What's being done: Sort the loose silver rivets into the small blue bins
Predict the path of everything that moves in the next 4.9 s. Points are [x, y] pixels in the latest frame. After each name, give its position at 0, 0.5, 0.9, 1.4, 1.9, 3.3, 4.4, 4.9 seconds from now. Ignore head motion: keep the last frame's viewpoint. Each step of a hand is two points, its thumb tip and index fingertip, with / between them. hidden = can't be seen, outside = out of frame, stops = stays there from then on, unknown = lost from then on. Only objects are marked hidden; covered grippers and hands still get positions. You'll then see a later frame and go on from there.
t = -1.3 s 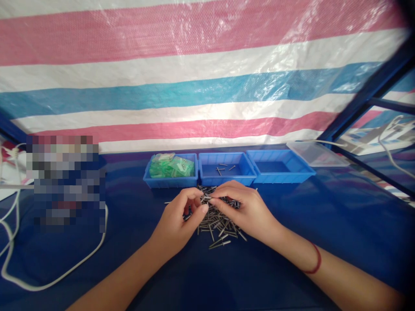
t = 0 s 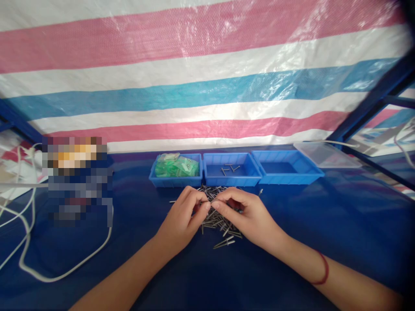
silver rivet: [210, 202] [211, 202] [215, 188] [228, 176] hidden hidden hidden hidden
left hand: [205, 204]/[205, 210] [209, 207]/[209, 208] [208, 207]/[207, 200] [210, 230]/[209, 228] [214, 226]/[211, 227] [207, 206]/[207, 206] [214, 218]/[212, 214] [210, 209]/[212, 207]
right hand: [215, 205]/[217, 210] [218, 204]/[215, 206] [224, 191]/[221, 193] [234, 182]/[230, 183] [231, 187]/[228, 193] [221, 199]/[213, 198] [225, 196]/[221, 201] [217, 209]/[220, 214]

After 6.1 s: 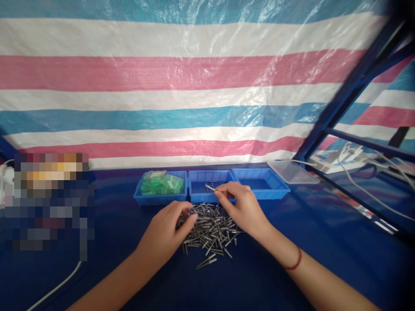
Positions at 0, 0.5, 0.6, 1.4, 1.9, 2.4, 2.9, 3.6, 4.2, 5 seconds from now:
left hand: [195, 217]/[194, 212] [203, 238]/[203, 235] [201, 238]/[202, 236] [199, 230]/[203, 233] [204, 221]/[206, 227] [206, 224]/[208, 226] [199, 221]/[199, 219] [191, 246]/[191, 246] [192, 241]/[190, 244] [190, 245]/[189, 250]
right hand: [217, 194]/[216, 199] [218, 203]/[223, 215] [219, 223]/[226, 233] [226, 244]/[227, 247] [206, 218]/[206, 220] [206, 216]/[204, 219] [211, 214]/[206, 214] [214, 202]/[213, 194] [208, 223]/[208, 225] [203, 251]/[205, 251]

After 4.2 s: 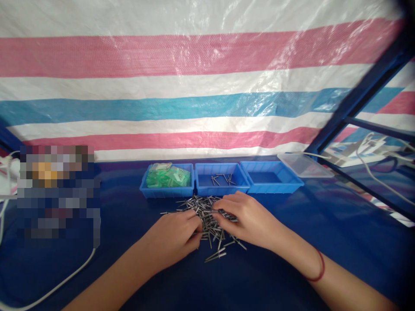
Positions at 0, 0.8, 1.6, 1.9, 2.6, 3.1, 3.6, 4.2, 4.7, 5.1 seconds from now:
silver rivet: hidden hidden [208, 212] [209, 214] [226, 179] hidden hidden hidden hidden hidden
silver rivet: hidden hidden hidden hidden hidden hidden [209, 209] [212, 208] [225, 177] hidden
silver rivet: [216, 257] [216, 257] [216, 257] [216, 257] [216, 257] [216, 257] [216, 257] [216, 257] [216, 257] [228, 279]
silver rivet: [215, 254] [215, 254] [215, 254] [215, 254] [215, 254] [215, 254] [215, 254] [215, 254] [215, 254] [228, 271]
left hand: [199, 234]/[198, 237] [197, 238]/[197, 243] [203, 216]/[203, 221] [207, 218]/[210, 222] [210, 239]/[207, 240] [207, 240]/[208, 241] [203, 210]/[205, 212] [208, 215]/[207, 217] [221, 245]/[219, 235] [226, 280]/[220, 272]
right hand: [217, 216]/[216, 218] [211, 244]/[213, 245] [212, 214]/[214, 220] [214, 216]/[210, 217] [232, 181]/[233, 183] [222, 199]/[220, 204] [213, 214]/[212, 214] [217, 209]/[215, 213] [229, 183]/[228, 185] [235, 229]/[239, 234]

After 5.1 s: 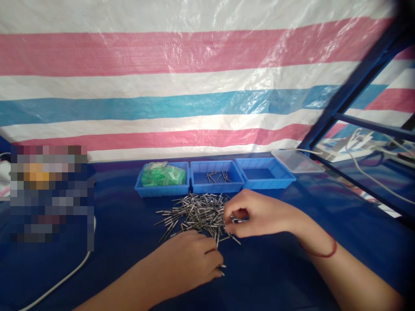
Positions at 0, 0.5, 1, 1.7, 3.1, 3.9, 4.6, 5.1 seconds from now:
silver rivet: [221, 273] [221, 267] [203, 211] [206, 209] hidden hidden hidden hidden
left hand: [220, 275]/[215, 267] [218, 266]/[218, 270] [203, 213]/[207, 214] [204, 213]/[204, 211] [198, 216]/[197, 222] [202, 220]/[203, 220] [207, 216]/[202, 223] [201, 211]/[198, 213]
right hand: [229, 224]/[233, 229] [231, 239]/[231, 243] [228, 237]/[230, 243] [208, 215]/[209, 220] [223, 196]/[224, 198] [210, 215]/[208, 220] [210, 216]/[211, 217] [215, 209]/[212, 211]

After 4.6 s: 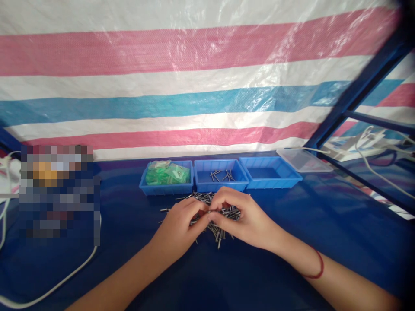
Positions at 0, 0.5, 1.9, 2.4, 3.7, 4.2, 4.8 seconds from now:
left hand: [211, 215]/[206, 222] [205, 209]/[202, 211] [213, 230]/[211, 232] [210, 219]/[209, 221] [210, 228]/[212, 230] [212, 229]/[209, 232] [204, 208]/[207, 208]
right hand: [214, 215]/[215, 215] [219, 208]/[216, 210] [226, 232]/[233, 237] [231, 218]/[230, 224] [230, 178]/[229, 168] [222, 194]/[216, 188] [213, 206]/[216, 212]

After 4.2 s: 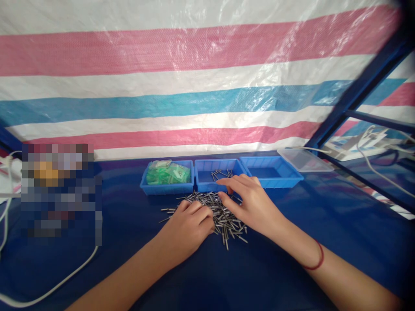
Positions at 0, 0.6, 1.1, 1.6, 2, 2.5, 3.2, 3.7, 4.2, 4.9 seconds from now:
silver rivet: hidden [209, 203] [210, 202] [225, 175] hidden hidden hidden hidden hidden hidden
silver rivet: hidden hidden hidden hidden hidden hidden [211, 202] [210, 203] [214, 189] hidden
left hand: [213, 228]/[210, 231] [205, 207]/[207, 207] [206, 207]/[205, 210] [211, 226]/[210, 228] [211, 227]/[209, 229] [213, 228]/[210, 230] [205, 206]/[209, 207] [208, 209]/[209, 211] [205, 207]/[205, 200] [210, 219]/[210, 220]
right hand: [223, 194]/[217, 187] [214, 205]/[216, 211] [218, 205]/[216, 210] [230, 179]/[230, 176] [224, 192]/[220, 186] [221, 198]/[219, 203] [213, 204]/[212, 210] [215, 205]/[214, 209] [221, 193]/[217, 195] [223, 190]/[218, 186]

